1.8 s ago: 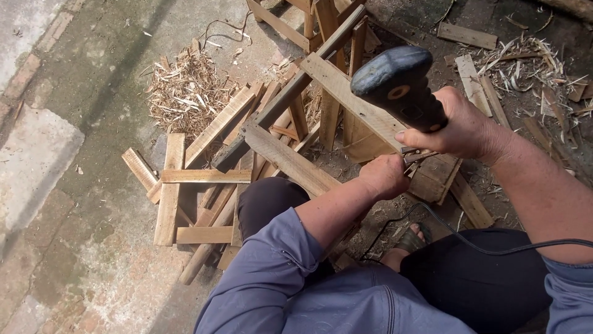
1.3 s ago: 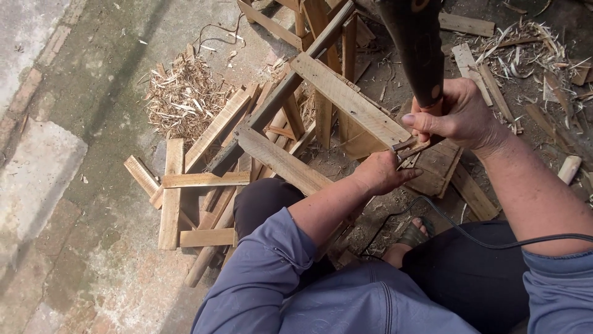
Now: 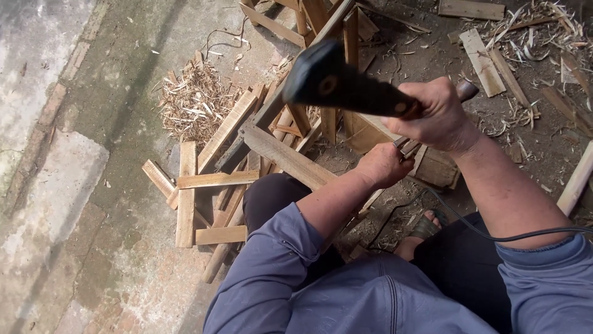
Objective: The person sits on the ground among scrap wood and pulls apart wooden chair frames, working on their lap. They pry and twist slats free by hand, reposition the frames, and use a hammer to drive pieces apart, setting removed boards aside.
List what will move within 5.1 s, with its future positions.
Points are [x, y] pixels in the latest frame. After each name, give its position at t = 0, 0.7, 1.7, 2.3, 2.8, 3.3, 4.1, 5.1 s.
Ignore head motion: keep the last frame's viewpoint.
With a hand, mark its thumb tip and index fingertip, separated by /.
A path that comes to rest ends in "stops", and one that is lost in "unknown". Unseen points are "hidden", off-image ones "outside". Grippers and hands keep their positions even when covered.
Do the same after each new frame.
claw hammer with black and orange handle: [410, 107] [464, 99] [494, 94] [475, 90] [471, 91] [478, 88] [491, 82] [458, 112]
wooden chair frame with two wide slats: [298, 119] [305, 115] [322, 115] [324, 115] [325, 112] [325, 116] [325, 112] [299, 96]
wooden chair side section with narrow split rail: [375, 190] [373, 193] [380, 185] [388, 184] [390, 186] [394, 185] [397, 189] [392, 202]
left hand: [410, 159]/[402, 157] [416, 162]/[399, 170] [426, 146]/[401, 160] [436, 147]/[412, 163] [444, 151]/[420, 165] [453, 150]/[428, 161] [446, 147]/[424, 156] [431, 181]/[408, 180]
right hand: [387, 114]/[416, 121] [422, 105]/[448, 117] [450, 91]/[483, 107] [429, 93]/[448, 95] [434, 79]/[448, 83] unknown

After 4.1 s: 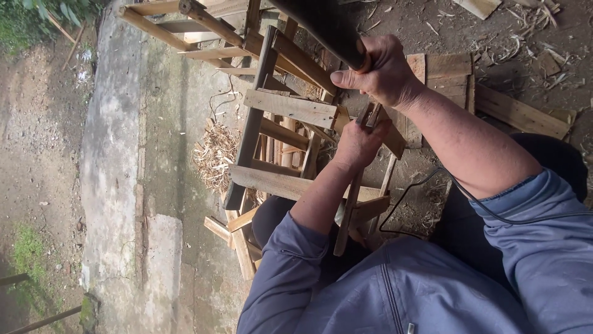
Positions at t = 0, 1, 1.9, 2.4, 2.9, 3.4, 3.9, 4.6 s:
claw hammer with black and orange handle: [361, 62] [363, 93] [441, 105] [429, 114] stops
wooden chair frame with two wide slats: [273, 139] [254, 134] [254, 134] [254, 134] [254, 134] [254, 134] [266, 132] [283, 141]
wooden chair side section with narrow split rail: [361, 178] [373, 189] [364, 182] [358, 183] [349, 180] [347, 180] [337, 184] [356, 183]
left hand: [387, 121]/[377, 137] [398, 155]/[383, 162] [385, 155]/[380, 151] [378, 156]/[378, 140] [363, 163]/[354, 144] [255, 136]/[253, 89] [284, 125]/[287, 93] [341, 138]/[338, 100]
right hand: [333, 76]/[373, 73] [343, 102]/[371, 106] [438, 123]/[450, 113] [436, 127]/[440, 116] [371, 124]/[359, 121] [363, 128]/[356, 115] [349, 139]/[346, 117] [373, 127]/[366, 116]

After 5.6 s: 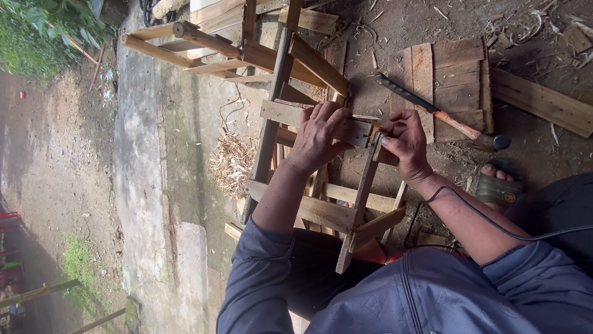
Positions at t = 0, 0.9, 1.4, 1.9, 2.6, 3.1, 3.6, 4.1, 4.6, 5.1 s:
claw hammer with black and orange handle: [439, 113] [439, 113] [439, 113] [439, 113] [442, 118] [439, 111] [469, 99] [404, 105] [388, 105] [386, 110]
wooden chair frame with two wide slats: [287, 158] [295, 153] [295, 149] [296, 153] [303, 154] [302, 156] [302, 160] [301, 158] [294, 157] [288, 157]
wooden chair side section with narrow split rail: [369, 197] [377, 195] [378, 195] [380, 197] [385, 196] [387, 197] [390, 202] [389, 201] [384, 198] [377, 195]
left hand: [354, 151]/[350, 115] [360, 156]/[360, 120] [362, 157]/[365, 123] [369, 156]/[374, 122] [388, 144]/[375, 128] [390, 143]/[377, 128] [392, 142]/[378, 126] [390, 143]/[377, 128] [390, 169]/[377, 119] [387, 164]/[371, 123]
right hand: [382, 137]/[393, 119] [399, 110]/[390, 116] [401, 111]/[388, 119] [401, 108]/[390, 117] [418, 102]/[414, 104] [441, 123]/[447, 120] [445, 106]/[456, 111] [376, 114]/[397, 116] [359, 115]/[381, 115] [352, 115]/[374, 118]

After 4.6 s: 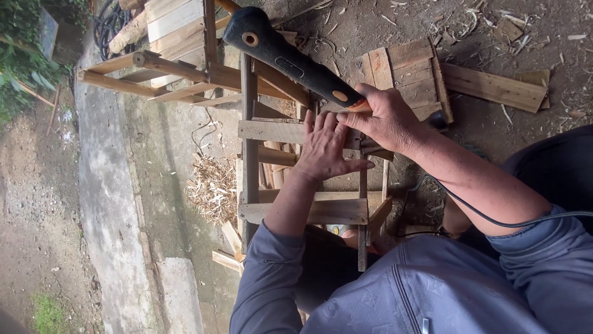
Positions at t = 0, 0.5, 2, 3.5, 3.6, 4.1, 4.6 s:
claw hammer with black and orange handle: [358, 105] [349, 113] [336, 116] [485, 176] [474, 176] [520, 171] [467, 189]
wooden chair side section with narrow split rail: [369, 195] [362, 193] [356, 190] [366, 191] stops
left hand: [370, 166]/[349, 120] [366, 161]/[345, 124] [367, 159]/[348, 126] [380, 160]/[351, 124] [381, 160]/[352, 124] [380, 162]/[352, 126] [383, 158]/[356, 122]
right hand: [333, 117]/[353, 114] [326, 118]/[347, 118] [311, 127]/[330, 122] [477, 191]/[448, 176] [471, 195]/[446, 146] [498, 171]/[486, 172] [445, 172]/[443, 175]

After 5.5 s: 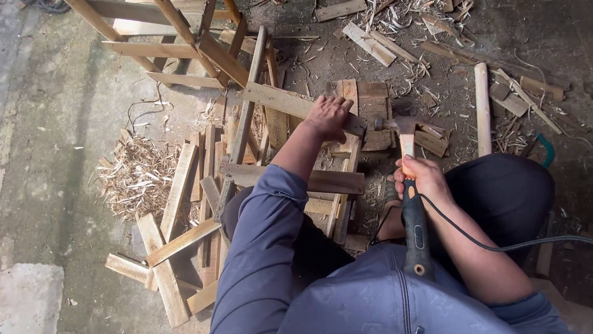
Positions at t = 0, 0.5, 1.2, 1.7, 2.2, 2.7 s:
claw hammer with black and orange handle: [409, 181] [405, 180] [388, 186] [399, 184] [403, 188] [415, 183]
right hand: [405, 156]/[398, 163] [399, 154]/[391, 160] [386, 165]/[379, 173] [393, 164]/[386, 171] [397, 163]/[389, 170] [409, 161]/[401, 167]

